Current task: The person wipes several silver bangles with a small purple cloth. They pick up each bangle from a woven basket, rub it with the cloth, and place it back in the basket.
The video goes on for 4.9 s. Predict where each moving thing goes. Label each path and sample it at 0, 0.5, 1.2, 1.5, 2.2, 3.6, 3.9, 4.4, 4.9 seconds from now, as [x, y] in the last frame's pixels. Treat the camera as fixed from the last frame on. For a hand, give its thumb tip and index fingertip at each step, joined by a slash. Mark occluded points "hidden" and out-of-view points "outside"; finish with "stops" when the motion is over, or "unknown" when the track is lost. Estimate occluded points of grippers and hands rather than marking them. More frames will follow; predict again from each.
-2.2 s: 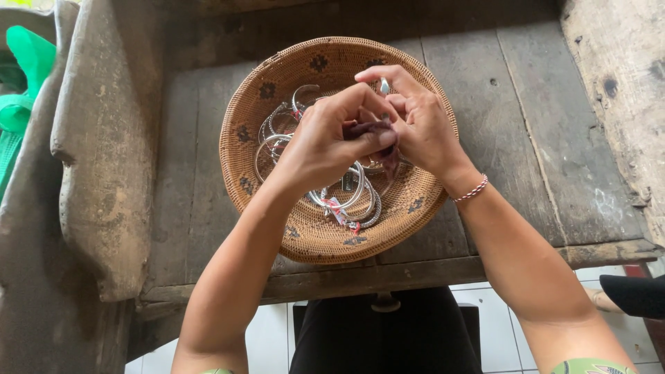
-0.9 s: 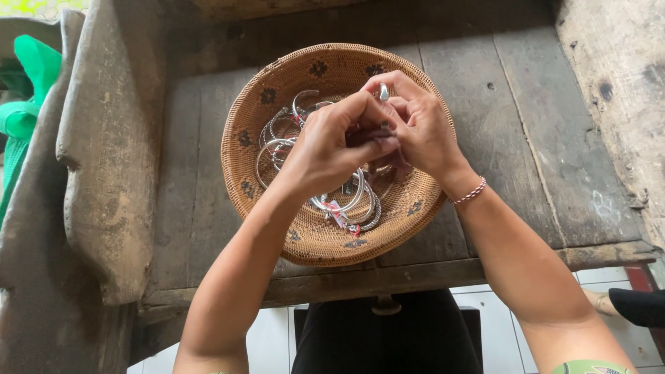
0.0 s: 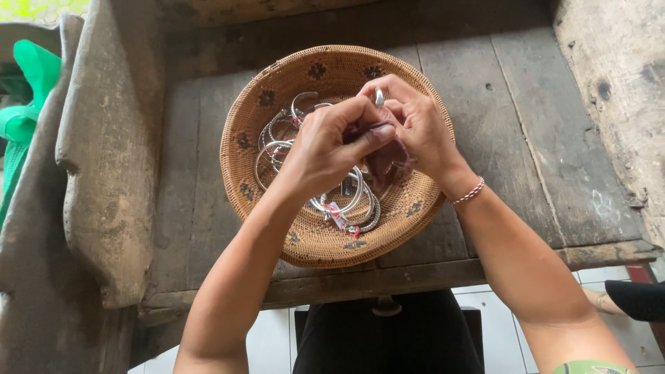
small purple cloth: [376, 135] [370, 139] [345, 108] [345, 115] [359, 94] [357, 104] [365, 103] [352, 110] [353, 116]
silver open cuff bangle with flower ornaments: [380, 106] [381, 104] [369, 103] [356, 121] [364, 119] [370, 119] [375, 119] [375, 90] [374, 96]
left hand: [389, 135]/[381, 134] [390, 151]/[380, 131] [362, 112]/[366, 97] [346, 117]/[342, 112] [343, 88]/[347, 94] [354, 99]/[349, 102] [353, 93]/[359, 96] [371, 126]/[380, 98] [381, 135]/[370, 109]
right hand: [363, 114]/[362, 105] [367, 101]/[367, 84] [352, 150]/[356, 62] [348, 166]/[357, 102] [362, 150]/[355, 111] [364, 154]/[358, 122] [365, 153]/[350, 115] [355, 135]/[364, 62] [356, 137]/[359, 67]

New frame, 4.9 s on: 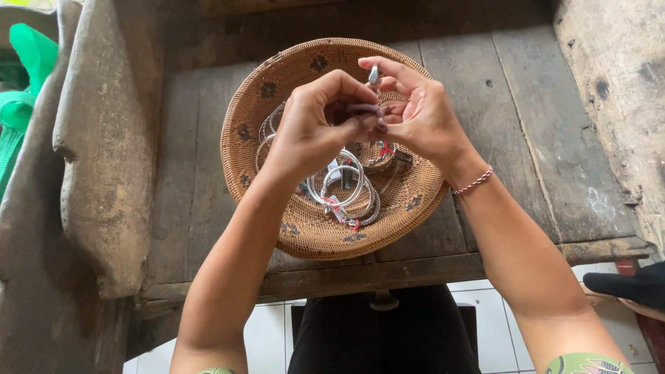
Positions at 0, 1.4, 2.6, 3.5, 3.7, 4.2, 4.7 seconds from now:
small purple cloth: [355, 111] [359, 107] [353, 117] [358, 120] [355, 119] [356, 120] [298, 72]
left hand: [383, 130]/[373, 104] [377, 121]/[371, 100] [379, 136]/[374, 112] [384, 129]/[367, 119] [382, 135]/[369, 116] [383, 130]/[366, 119] [305, 54]/[287, 58]

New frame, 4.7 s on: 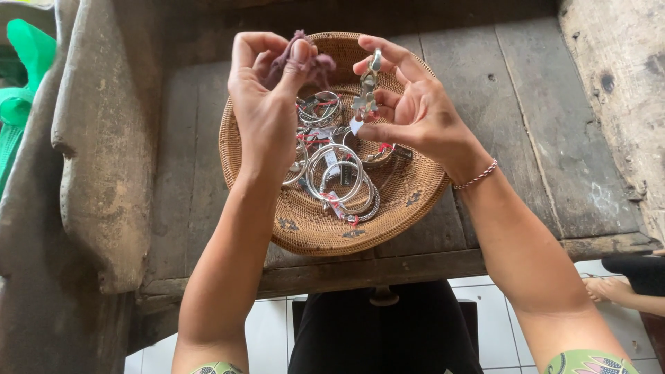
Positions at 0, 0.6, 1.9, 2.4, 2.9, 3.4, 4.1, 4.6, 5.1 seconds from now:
small purple cloth: [299, 64] [356, 96] [368, 97] [370, 115] [351, 80] [331, 103] [327, 85] [335, 85] [334, 79]
silver open cuff bangle with flower ornaments: [368, 87] [352, 106] [372, 117] [389, 119] [366, 102] [359, 112] [350, 101] [358, 79] [359, 89]
left hand: [306, 46]/[288, 50] [350, 98]/[336, 92] [367, 102]/[361, 96] [375, 125]/[369, 113] [351, 90]/[336, 78] [361, 102]/[346, 102] [331, 69]/[326, 77] stops
right hand: [357, 136]/[365, 43] [359, 131]/[345, 68] [361, 108]/[373, 125] [364, 115]/[353, 108] [366, 92]/[352, 93] [360, 124]/[355, 112] [365, 122]/[361, 113] [383, 82]/[368, 56] [363, 96]/[361, 93]

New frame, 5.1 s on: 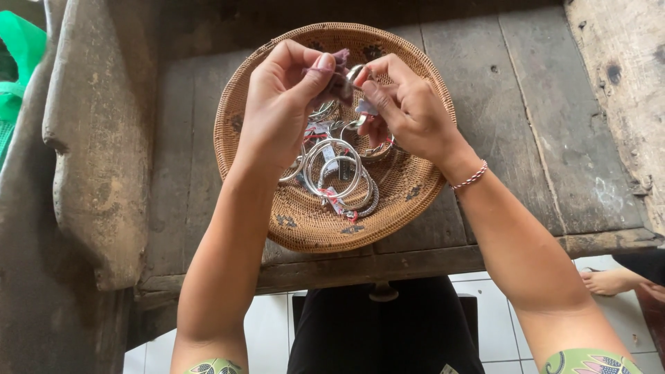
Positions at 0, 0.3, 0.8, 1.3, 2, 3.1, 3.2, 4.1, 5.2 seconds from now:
small purple cloth: [332, 73] [364, 100] [383, 107] [377, 97] [365, 100] [362, 77] [361, 80] [344, 76] [367, 123]
silver open cuff bangle with flower ornaments: [359, 83] [383, 69] [393, 72] [378, 87] [380, 82] [380, 96] [378, 97] [373, 101] [374, 108]
left hand: [329, 60]/[321, 68] [379, 95]/[366, 87] [386, 105]/[392, 68] [387, 93]/[379, 96] [387, 99]/[372, 94] [381, 86]/[372, 50] [380, 92]/[374, 58] [362, 78]/[349, 69] [365, 133]/[375, 132]
right hand: [362, 90]/[361, 87] [376, 77]/[371, 65] [382, 94]/[374, 75] [388, 116]/[367, 83] [376, 103]/[373, 72] [374, 98]/[364, 76] [371, 97]/[364, 84] [365, 138]/[368, 93] [370, 150]/[371, 98]

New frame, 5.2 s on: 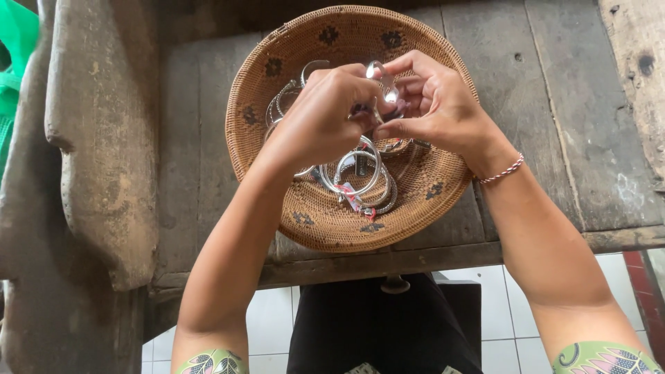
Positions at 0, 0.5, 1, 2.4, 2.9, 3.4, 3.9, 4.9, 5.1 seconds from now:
small purple cloth: [374, 108] [388, 127] [395, 77] [355, 48] [383, 49] [378, 61] [371, 66] [374, 85] [379, 73]
silver open cuff bangle with flower ornaments: [382, 91] [381, 104] [389, 84] [393, 75] [385, 89] [386, 102] [384, 103] [377, 96] [382, 95]
left hand: [371, 119]/[383, 118] [376, 144]/[389, 133] [390, 85]/[394, 76] [358, 49]/[351, 42] [383, 71]/[386, 38] [384, 67]/[377, 62] [394, 80]/[391, 53] [376, 86]/[378, 80] [372, 73]/[364, 74]
right hand: [377, 139]/[378, 80] [383, 157]/[375, 79] [390, 132]/[386, 56] [384, 118]/[384, 58] [383, 132]/[380, 65] [381, 145]/[376, 58] [378, 142]/[380, 106] [379, 139]/[388, 81] [380, 138]/[396, 87]

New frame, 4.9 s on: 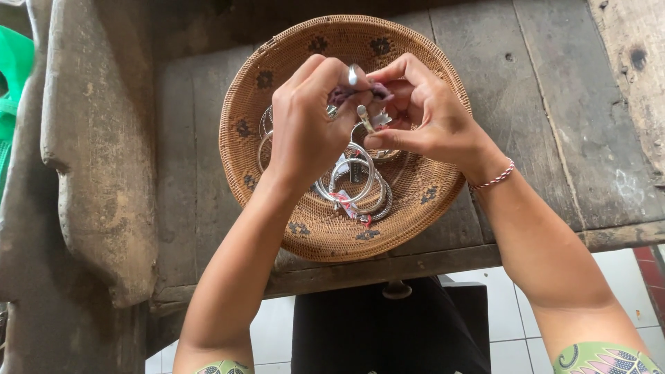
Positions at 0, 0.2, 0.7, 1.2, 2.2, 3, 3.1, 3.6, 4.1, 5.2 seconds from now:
small purple cloth: [359, 93] [363, 82] [371, 79] [361, 76] [350, 97] [360, 98] [355, 95] [352, 84] [343, 79] [346, 76]
silver open cuff bangle with flower ornaments: [364, 104] [368, 103] [371, 106] [359, 113] [374, 102] [371, 101] [368, 103] [362, 115] [361, 116] [394, 80]
left hand: [362, 94]/[363, 89] [357, 83]/[348, 84] [346, 71]/[357, 60] [345, 66]/[357, 59] [372, 108]/[378, 95] [375, 102]/[371, 97] [371, 96]/[367, 94] [368, 83]/[363, 80] [352, 70]/[347, 79] [358, 79]/[368, 47]
right hand: [368, 146]/[374, 89] [369, 145]/[382, 94] [377, 139]/[370, 89] [366, 159]/[360, 96] [360, 135]/[359, 86] [357, 141]/[366, 87] [359, 146]/[364, 85] [353, 150]/[357, 74] [359, 151]/[353, 80] [381, 108]/[388, 48]

